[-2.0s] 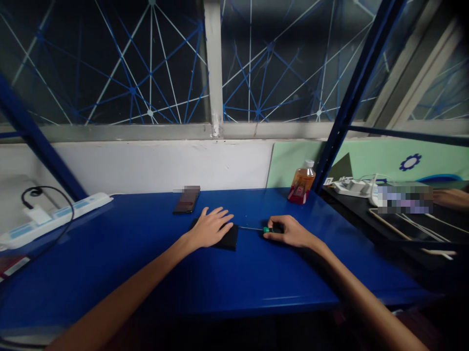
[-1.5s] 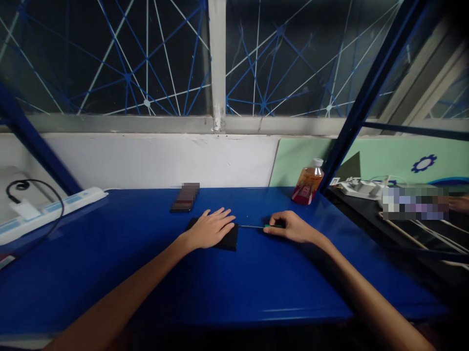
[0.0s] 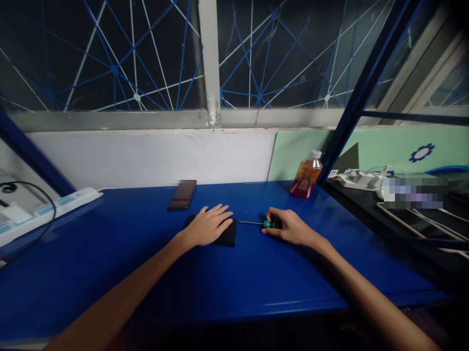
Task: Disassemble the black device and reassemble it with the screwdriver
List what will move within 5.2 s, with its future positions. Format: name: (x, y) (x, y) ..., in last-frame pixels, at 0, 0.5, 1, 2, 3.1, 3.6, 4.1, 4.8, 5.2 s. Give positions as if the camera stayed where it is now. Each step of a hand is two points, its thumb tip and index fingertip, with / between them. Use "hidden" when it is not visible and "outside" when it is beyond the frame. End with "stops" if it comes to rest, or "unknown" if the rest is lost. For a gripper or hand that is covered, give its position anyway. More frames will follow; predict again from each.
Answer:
green and black screwdriver: (265, 224) (265, 225) (265, 224) (267, 222) (268, 221) (275, 214) (266, 236) stops
left hand: (231, 221)/(234, 214) (231, 221)/(235, 214) (232, 222)/(234, 214) (230, 221)/(235, 215) (243, 235)/(247, 225) (242, 234)/(246, 216) (229, 218)/(231, 212) stops
right hand: (263, 231)/(270, 224) (263, 231)/(271, 226) (263, 228)/(271, 227) (262, 223)/(272, 226) (264, 222)/(273, 225) (271, 215)/(281, 222) (262, 234)/(278, 244) stops

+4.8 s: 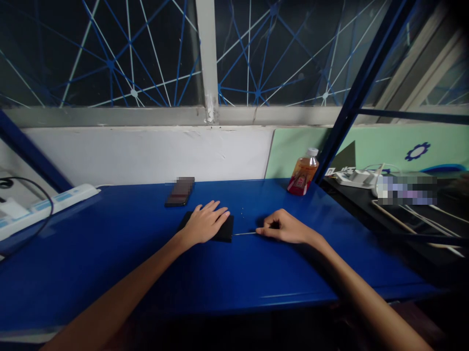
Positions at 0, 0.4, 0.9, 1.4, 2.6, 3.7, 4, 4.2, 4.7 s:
right hand: (258, 230)/(273, 239) (257, 230)/(273, 238) (257, 229)/(271, 238) (257, 229)/(272, 237) (259, 230)/(266, 232) stops

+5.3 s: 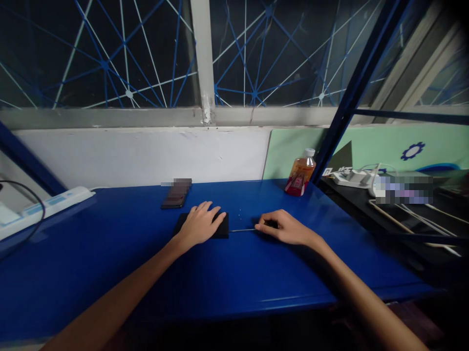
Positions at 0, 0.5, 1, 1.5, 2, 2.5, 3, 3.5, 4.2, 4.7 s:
right hand: (256, 227)/(266, 235) (256, 236)/(265, 232) (256, 232)/(264, 233) (256, 229)/(262, 231) (256, 239)/(263, 231) (255, 229)/(262, 230) (255, 241)/(265, 235) (255, 231)/(263, 234) (256, 230)/(263, 233) (258, 238)/(266, 231)

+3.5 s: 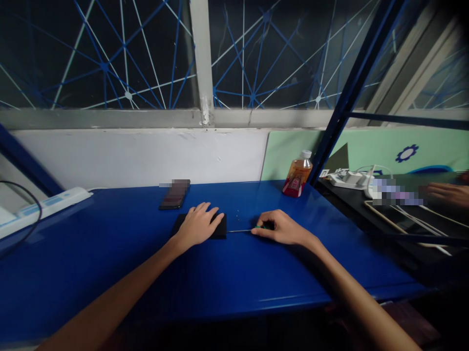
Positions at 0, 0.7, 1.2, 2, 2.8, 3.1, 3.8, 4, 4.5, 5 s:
green and black screwdriver: (256, 229) (256, 229) (257, 230) (260, 225) (265, 210) (266, 211) (260, 214) (261, 215) (266, 233) (266, 233)
left hand: (222, 216)/(219, 210) (220, 216)/(219, 210) (221, 216)/(219, 209) (227, 221)/(231, 223) (231, 221)/(236, 221) (239, 219)/(243, 218) (227, 242)/(231, 218) (226, 240)/(230, 217) (212, 240)/(216, 218) (204, 242)/(202, 219)
right hand: (253, 231)/(261, 234) (253, 231)/(261, 233) (255, 239)/(264, 232) (256, 231)/(266, 227) (261, 214)/(269, 216) (264, 214)/(270, 214) (261, 219)/(263, 212) (259, 218)/(263, 212) (257, 213)/(262, 202) (210, 238)/(217, 213)

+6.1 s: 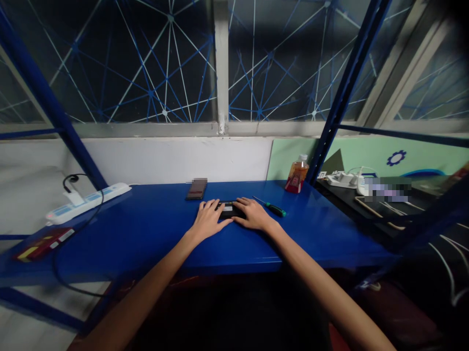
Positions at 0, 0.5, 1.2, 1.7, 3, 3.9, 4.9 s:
right hand: (233, 219)/(233, 204) (234, 220)/(234, 203) (235, 221)/(234, 205) (236, 225)/(235, 208) stops

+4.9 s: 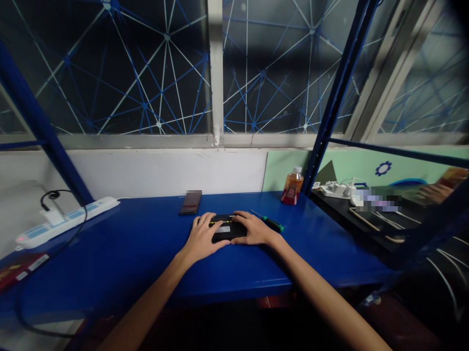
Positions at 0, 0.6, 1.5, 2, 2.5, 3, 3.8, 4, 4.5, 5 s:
right hand: (234, 245)/(231, 220) (235, 246)/(233, 222) (235, 247)/(233, 222) (235, 246)/(233, 221) (236, 246)/(233, 221) (241, 241)/(238, 219) (244, 243)/(243, 223) (245, 245)/(244, 224) (243, 241)/(241, 220) (242, 243)/(239, 219)

